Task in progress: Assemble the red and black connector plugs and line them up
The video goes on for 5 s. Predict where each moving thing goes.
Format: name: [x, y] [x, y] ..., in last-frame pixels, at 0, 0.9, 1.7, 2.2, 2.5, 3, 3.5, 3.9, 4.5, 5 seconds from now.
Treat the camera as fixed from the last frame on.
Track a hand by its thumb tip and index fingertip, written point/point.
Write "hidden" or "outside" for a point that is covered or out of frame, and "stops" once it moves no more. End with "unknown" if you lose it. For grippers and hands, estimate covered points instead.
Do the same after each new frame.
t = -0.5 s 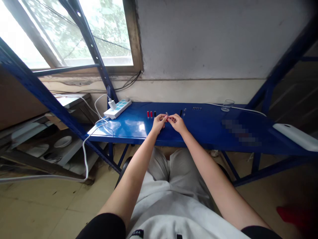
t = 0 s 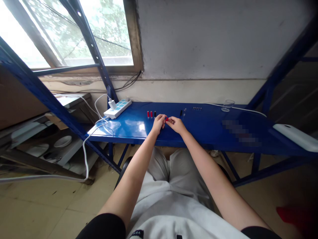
red connector plug: [168, 119] [172, 115] [183, 115] stops
left hand: [166, 115]/[167, 117] [166, 116]/[167, 119] [167, 117]/[167, 119] [167, 117]/[167, 119] [167, 117]/[167, 119] [167, 117]/[167, 119] [167, 118]/[167, 120] [167, 118]/[168, 120] [154, 119]/[151, 115] [157, 115]/[152, 107]
right hand: [166, 122]/[167, 122] [171, 117]/[172, 118] [181, 118]/[183, 118] [181, 116]/[182, 117] [181, 116]/[182, 117] [185, 118]/[185, 119] [184, 117]/[185, 118] [184, 119]/[186, 118] [178, 116]/[177, 115] [177, 119]/[176, 119]

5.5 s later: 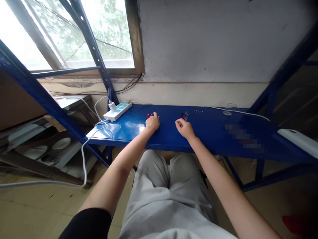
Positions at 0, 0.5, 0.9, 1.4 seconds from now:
left hand: [159, 117]/[155, 114] [158, 118]/[158, 118] [162, 118]/[164, 118] [163, 120]/[165, 119]

